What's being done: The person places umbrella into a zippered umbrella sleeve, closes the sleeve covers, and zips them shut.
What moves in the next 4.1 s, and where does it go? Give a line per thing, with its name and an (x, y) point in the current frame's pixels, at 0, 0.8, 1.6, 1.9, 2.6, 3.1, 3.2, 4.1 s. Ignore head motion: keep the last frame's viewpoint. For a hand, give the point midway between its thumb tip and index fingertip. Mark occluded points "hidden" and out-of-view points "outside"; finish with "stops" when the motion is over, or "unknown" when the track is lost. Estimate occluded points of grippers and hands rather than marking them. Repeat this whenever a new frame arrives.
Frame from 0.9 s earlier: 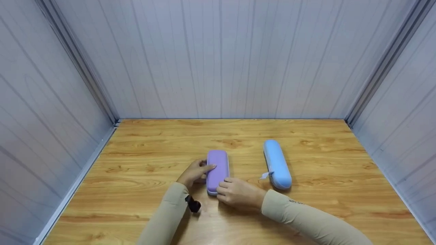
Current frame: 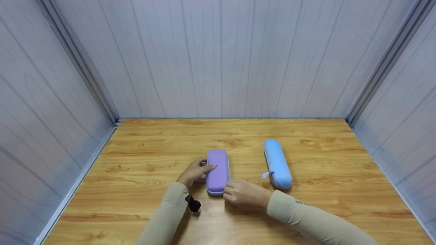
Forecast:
right hand: (226, 195) (228, 192) (229, 191) (232, 188) (231, 185) (231, 186) (231, 187) (235, 181)

